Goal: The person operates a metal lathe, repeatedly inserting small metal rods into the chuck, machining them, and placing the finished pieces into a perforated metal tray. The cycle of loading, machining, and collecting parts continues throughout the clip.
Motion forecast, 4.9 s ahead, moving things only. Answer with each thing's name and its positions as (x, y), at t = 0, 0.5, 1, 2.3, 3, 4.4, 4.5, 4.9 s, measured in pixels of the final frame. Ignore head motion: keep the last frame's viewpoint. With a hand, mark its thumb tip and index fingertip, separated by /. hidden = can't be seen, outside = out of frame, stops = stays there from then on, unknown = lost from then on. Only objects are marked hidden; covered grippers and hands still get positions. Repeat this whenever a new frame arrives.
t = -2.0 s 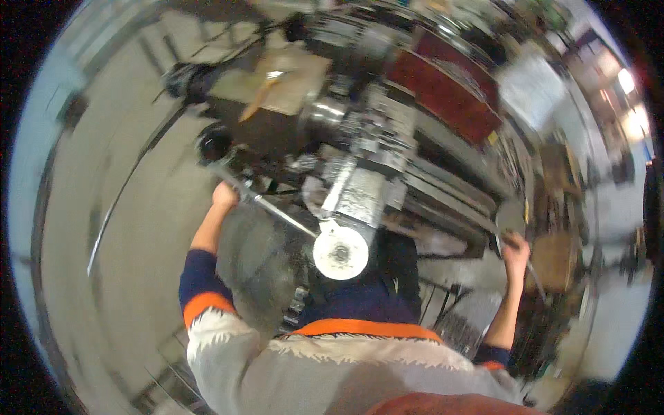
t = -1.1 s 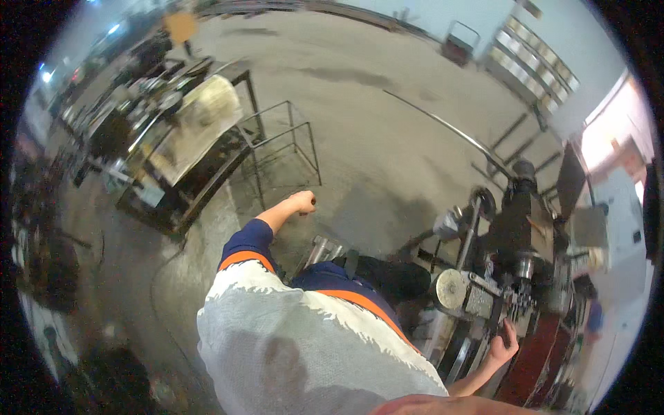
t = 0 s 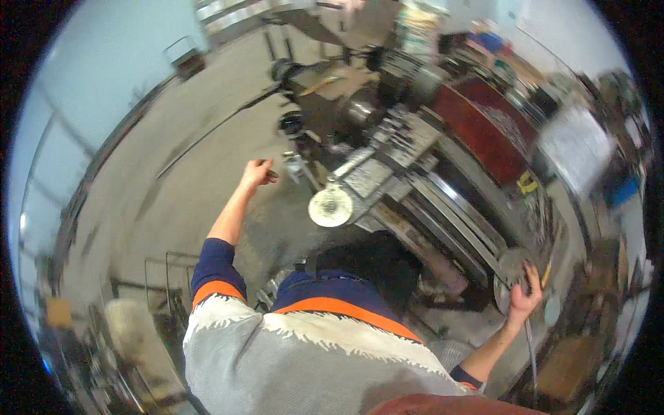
cross-slide lever with white disc: (308, 172) (311, 170) (308, 168) (310, 173) (302, 171) (286, 187) stops
carriage feed lever with grey disc: (530, 348) (531, 353) (531, 354) (494, 362) (522, 357) (494, 350) (500, 350) (529, 346)
left hand: (271, 162)/(272, 167) (299, 145)/(299, 144) (301, 143)/(298, 149) (300, 140)/(298, 141) (280, 140)/(280, 144) (243, 175)/(245, 176) (241, 174)/(243, 176) (232, 180)/(232, 182)
right hand: (518, 287)/(528, 268) (518, 356)/(536, 345) (523, 343)/(536, 335) (476, 386)/(479, 393) (520, 358)/(522, 364) (483, 370)/(485, 379) (490, 369)/(492, 378) (525, 358)/(530, 363)

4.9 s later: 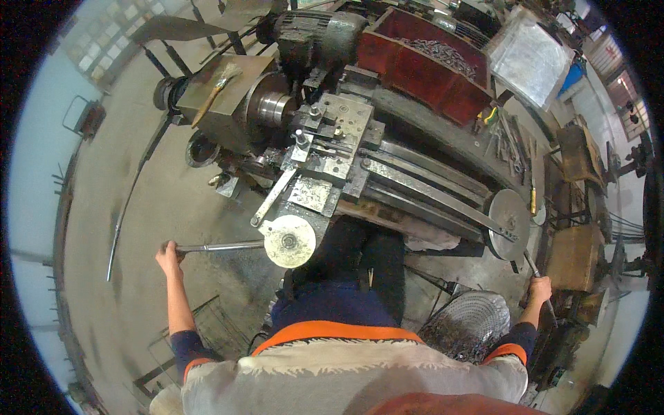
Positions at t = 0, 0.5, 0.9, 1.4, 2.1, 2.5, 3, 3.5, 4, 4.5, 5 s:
long curved collet lever: (138, 171) (138, 171) (138, 171) (138, 171) (150, 183) (155, 178) (135, 203) (135, 203) (144, 177) (157, 187) (133, 180)
carriage feed lever with grey disc: (537, 275) (540, 290) stops
small metal rod: hidden hidden hidden hidden hidden (289, 104) (276, 123) (272, 140) (302, 101) (303, 110) (302, 111)
left hand: (172, 241)/(173, 242) (187, 209)/(183, 205) (227, 181)/(224, 182) (211, 183)/(210, 176) (144, 235)/(137, 245) (156, 218)/(151, 218) (266, 123)/(286, 126) (269, 140)/(273, 146) (160, 191)/(150, 176) (156, 236)/(151, 229) (123, 208)/(122, 205)
right hand: (534, 280)/(540, 282) (504, 291)/(519, 284) (494, 304)/(500, 297) (491, 190)/(493, 172) (293, 115)/(299, 107) (298, 110)/(295, 104) (293, 162)/(277, 136) (292, 170)/(277, 153) (309, 113)/(312, 109) stops

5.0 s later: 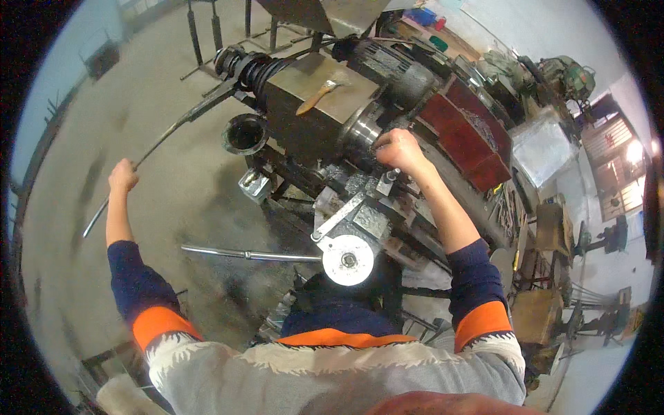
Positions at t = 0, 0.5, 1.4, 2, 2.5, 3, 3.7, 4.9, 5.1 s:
long curved collet lever: (158, 143) (170, 122) (169, 139) stops
cross-slide lever with white disc: (251, 254) (251, 254) (251, 254) (265, 250) (262, 243) (264, 243) (295, 212) (278, 202) (279, 201)
carriage feed lever with grey disc: (518, 330) (518, 330) (511, 325) (492, 331) (485, 336) (485, 333) (490, 333) (510, 330) (510, 330)
lathe carriage with tool post: (399, 187) (399, 187) (390, 180) (396, 177) (398, 176) (401, 175) (412, 167) stops
left hand: (129, 169)/(129, 166) (147, 138)/(148, 133) (207, 200)/(203, 187) (187, 220)/(184, 217) (190, 206)/(187, 203) (190, 204)/(187, 201) (249, 155)/(249, 159) (236, 161)/(233, 163) (242, 183)/(233, 176)
right hand: (381, 154)/(381, 147) (501, 268)/(503, 258) (504, 316)/(512, 309) (487, 339)/(490, 337) (475, 349)/(477, 351) (476, 347)/(477, 351) (485, 342)/(487, 347) (490, 326)/(502, 321) (473, 337)/(481, 332)

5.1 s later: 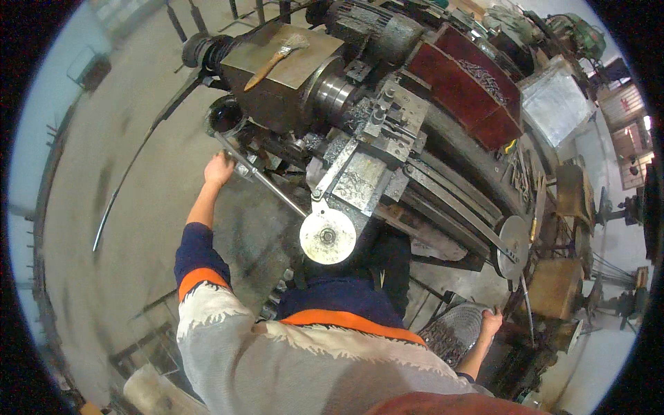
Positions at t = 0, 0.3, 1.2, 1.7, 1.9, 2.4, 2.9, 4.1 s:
long curved collet lever: (145, 140) (145, 140) (140, 146) (171, 155) (174, 151) (175, 133) (164, 143) (167, 121)
small metal rod: hidden hidden hidden hidden (360, 102) (459, 159) hidden hidden
left hand: (231, 163)/(222, 158) (246, 161)/(239, 164) (130, 170)/(119, 166) (169, 197)/(155, 198) (169, 195)/(154, 193) (174, 163)/(169, 159) (168, 166)/(166, 166) (179, 161)/(172, 164)
right hand: (489, 311)/(498, 305) (490, 301)/(493, 294) (353, 116)/(354, 107) (353, 117)/(356, 107) (376, 128)/(372, 111) (457, 204)/(452, 167) (471, 166)/(480, 141) (448, 329)/(448, 331)

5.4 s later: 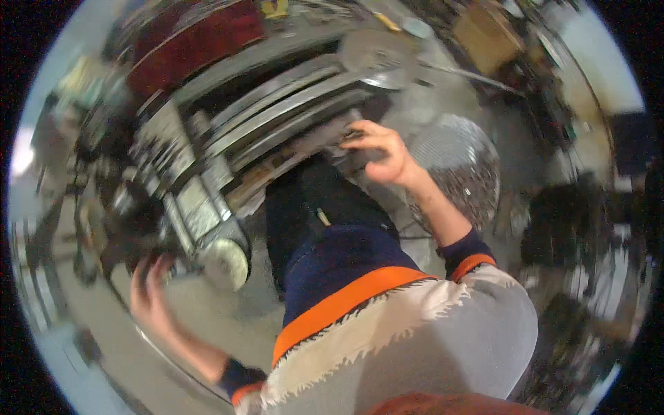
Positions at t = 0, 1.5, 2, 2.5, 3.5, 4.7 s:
long curved collet lever: (145, 337) (145, 337) (144, 334) (134, 331) stops
cross-slide lever with white disc: (179, 276) (179, 276) (179, 276) (179, 276) (179, 276) (195, 271)
carriage feed lever with grey disc: (472, 76) (472, 76) (472, 76) (472, 76) (466, 77) (459, 109)
small metal rod: (353, 135) (142, 179) stops
left hand: (144, 290)/(142, 277) (171, 363)/(158, 359) (178, 370)/(176, 371) (156, 369)/(154, 370) (177, 280)/(173, 282) (153, 271)/(153, 272)
right hand: (365, 169)/(350, 144) (157, 179)/(153, 176) (156, 179)/(153, 172) (155, 176)/(154, 169) (409, 89)/(401, 76) (465, 125)/(471, 123)

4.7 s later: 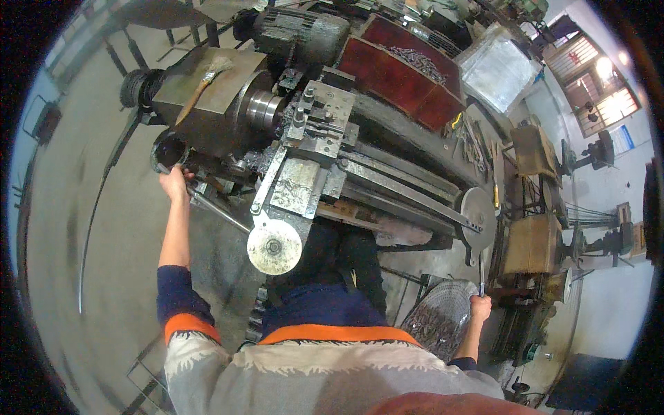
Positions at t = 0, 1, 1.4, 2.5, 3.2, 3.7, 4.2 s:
long curved collet lever: (105, 178) (105, 178) (105, 178) (105, 178) (105, 178) (105, 178) (109, 194)
cross-slide lever with white disc: (218, 211) (199, 222) (199, 254) (195, 260) (203, 260) stops
carriage feed lever with grey disc: (481, 285) (496, 277) (483, 286) (501, 266) (506, 279) (506, 279) hidden
lathe carriage with tool post: (320, 121) (318, 127) (314, 138) (314, 141) (326, 141) stops
small lathe switch handle: hidden (183, 185) (183, 185) (183, 185) (198, 186) (177, 189) (182, 196)
left hand: (179, 165)/(177, 165) (151, 197)/(149, 198) (147, 249)/(143, 249) (144, 262)/(145, 267) (205, 190)/(199, 191) (183, 186)/(177, 184) (104, 223)/(98, 235)
right hand: (476, 299)/(480, 300) (494, 278)/(498, 281) (478, 299)/(482, 303) (500, 275)/(506, 277) (463, 285)/(467, 280) (472, 192)/(473, 180) (280, 111)/(284, 105)

